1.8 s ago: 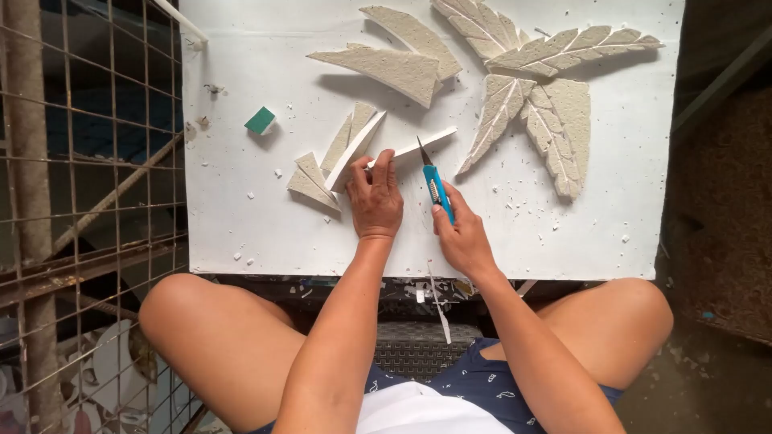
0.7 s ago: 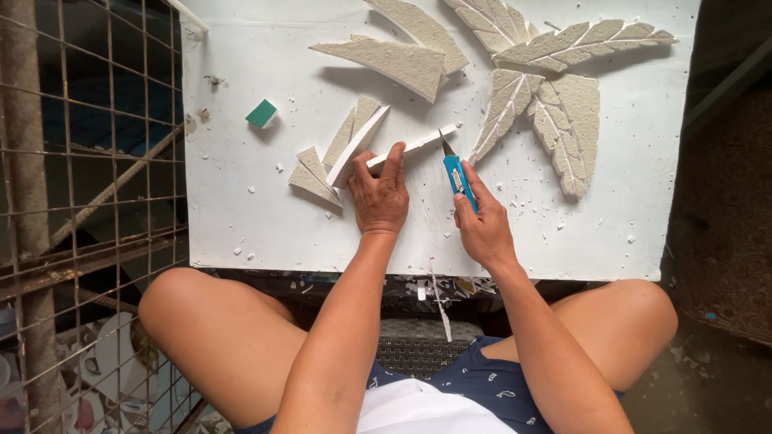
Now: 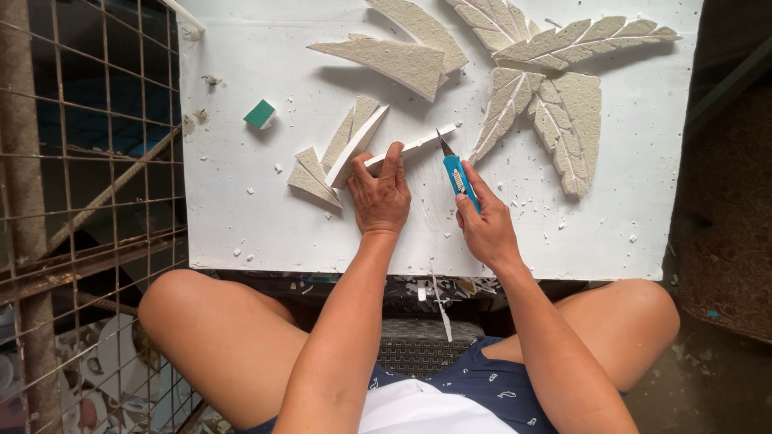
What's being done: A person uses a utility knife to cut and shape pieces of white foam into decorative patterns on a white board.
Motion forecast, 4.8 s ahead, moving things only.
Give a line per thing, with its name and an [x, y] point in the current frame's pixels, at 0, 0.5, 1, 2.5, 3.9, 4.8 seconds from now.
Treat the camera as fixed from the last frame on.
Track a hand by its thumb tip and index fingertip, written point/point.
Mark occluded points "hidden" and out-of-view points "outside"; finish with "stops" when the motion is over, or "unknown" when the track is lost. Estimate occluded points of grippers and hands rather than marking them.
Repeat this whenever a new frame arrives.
blue utility knife: [458, 180] [459, 179] [453, 170] [463, 171] [433, 188] [429, 188]
left hand: [398, 161]/[400, 147] [402, 160]/[400, 147] [403, 161]/[401, 148] [404, 162]/[400, 152] [385, 161]/[375, 141] [385, 161]/[380, 145]
right hand: [465, 196]/[462, 166] [464, 196]/[461, 166] [457, 186]/[452, 155] [474, 202]/[466, 158] [439, 209]/[438, 174] [435, 207]/[434, 172]

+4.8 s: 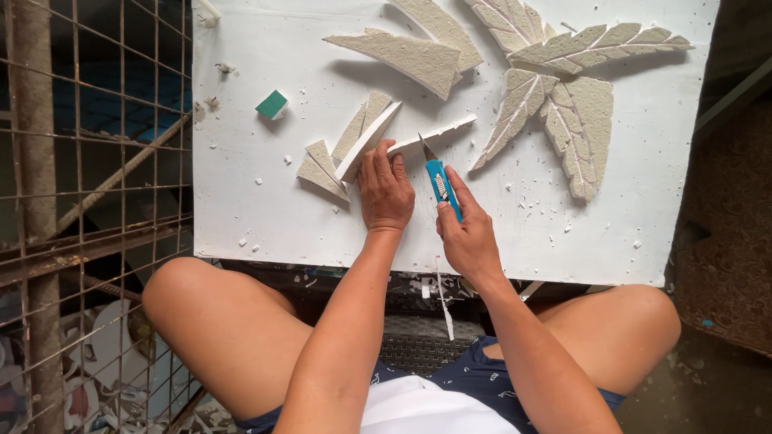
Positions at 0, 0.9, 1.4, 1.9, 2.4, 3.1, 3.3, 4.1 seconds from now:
blue utility knife: [440, 184] [439, 176] [440, 188] [438, 184] [472, 186] [447, 182] [441, 186] [430, 191]
small notched foam leaf piece: [428, 137] [431, 138] [436, 139] [436, 140] [433, 139] [440, 139] [444, 134] [436, 132]
right hand: [446, 204]/[446, 169] [447, 198]/[443, 166] [450, 214]/[439, 174] [451, 211]/[435, 171] [478, 209]/[478, 171] [449, 203]/[453, 169] [444, 211]/[448, 170] [434, 216]/[432, 173]

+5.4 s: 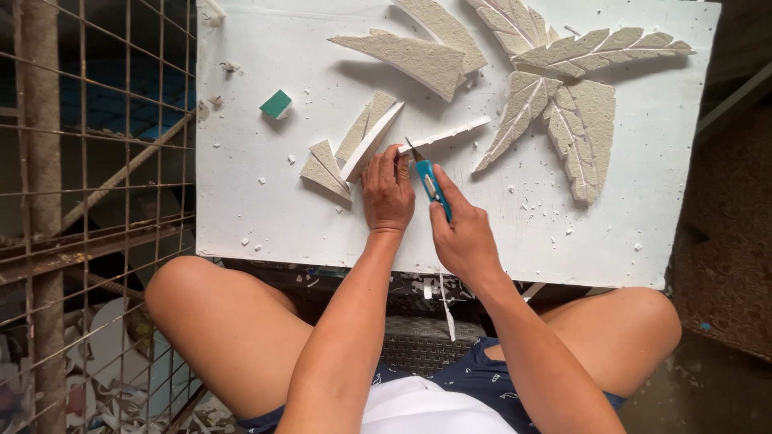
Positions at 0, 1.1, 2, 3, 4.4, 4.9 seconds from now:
blue utility knife: [431, 184] [444, 187] [462, 163] [420, 188] [424, 188] [420, 180]
small notched foam leaf piece: [443, 137] [437, 132] [429, 156] [421, 152] stops
left hand: [405, 157]/[400, 149] [404, 158]/[401, 152] [431, 173]/[421, 168] [424, 162]/[411, 163] [416, 166]/[412, 164] [419, 168]/[411, 164]
right hand: [438, 210]/[432, 168] [452, 212]/[447, 161] [436, 189]/[451, 183] [423, 215]/[423, 176] [433, 206]/[428, 170] [429, 197]/[424, 162]

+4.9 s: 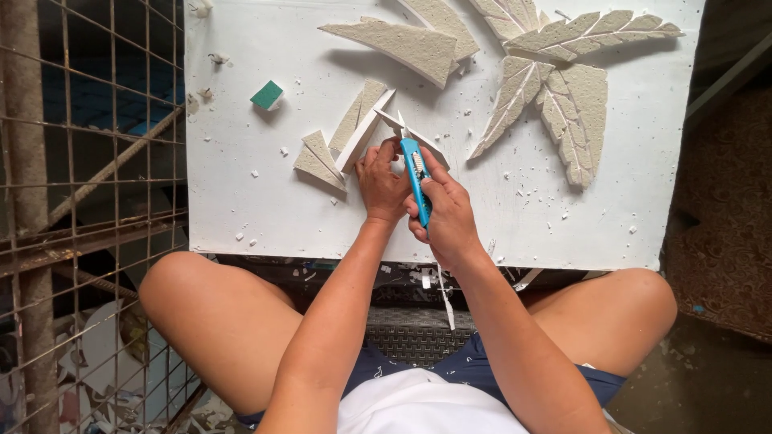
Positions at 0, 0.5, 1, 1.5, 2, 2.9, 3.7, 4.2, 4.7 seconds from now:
blue utility knife: [416, 166] [476, 187] [458, 195] [440, 182] [434, 172] [437, 184] [444, 177] [411, 193] [352, 372]
left hand: [414, 156]/[406, 153] [420, 147]/[408, 145] [424, 153]/[410, 142] [424, 152]/[409, 142] [423, 154]/[411, 147] [418, 152]/[406, 149] [416, 154]/[404, 151] [415, 151]/[403, 135] [421, 152]/[408, 141]
right hand: [426, 182]/[419, 148] [476, 219]/[485, 177] [456, 224]/[465, 182] [448, 213]/[443, 168] [446, 205]/[437, 163] [441, 209]/[441, 174] [455, 196]/[450, 167] [424, 271]/[398, 253] [454, 378]/[428, 357]

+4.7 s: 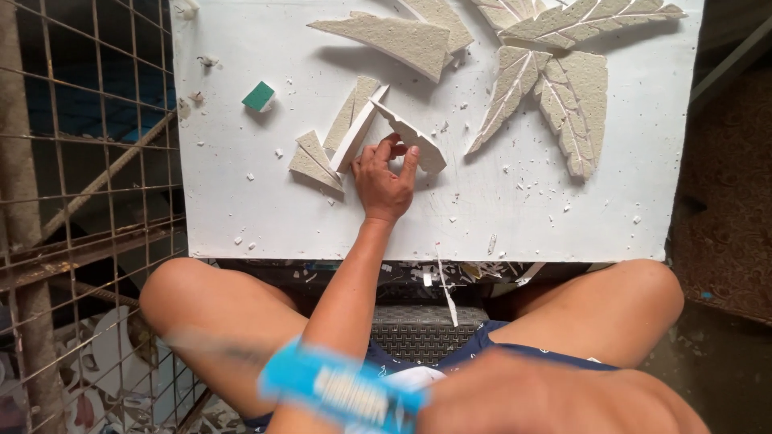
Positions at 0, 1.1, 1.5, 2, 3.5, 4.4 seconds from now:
blue utility knife: [344, 388] [428, 167] [433, 161] [425, 168] [441, 176] [442, 172]
right hand: [448, 394]/[423, 370] [447, 210]/[433, 163] [451, 204]/[440, 159] [445, 210]/[431, 164] [453, 198]/[445, 165] [458, 186]/[449, 155]

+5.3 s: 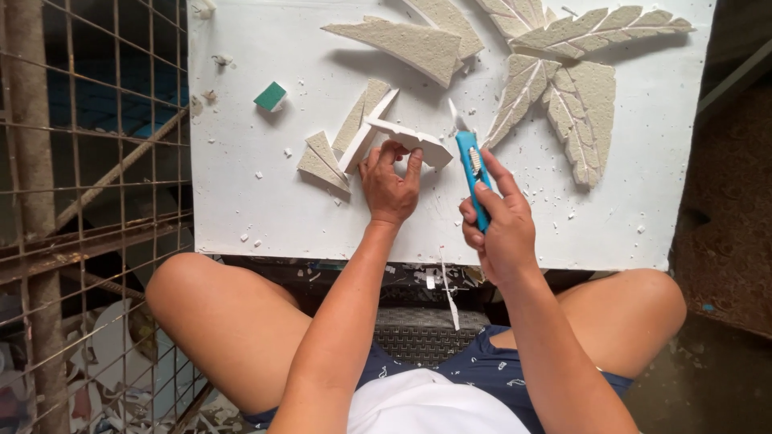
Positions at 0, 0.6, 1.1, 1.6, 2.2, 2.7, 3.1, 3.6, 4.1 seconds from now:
blue utility knife: [472, 163] [459, 143] [449, 149] [432, 159] [418, 170] [414, 161] [414, 162] [430, 177] [423, 180]
right hand: [476, 186]/[476, 151] [443, 176]/[464, 137] [440, 177]/[454, 143] [447, 199]/[440, 155] [440, 218]/[422, 172] [439, 207]/[419, 160] [441, 212]/[420, 164] [444, 211]/[438, 172] [434, 210]/[430, 169]

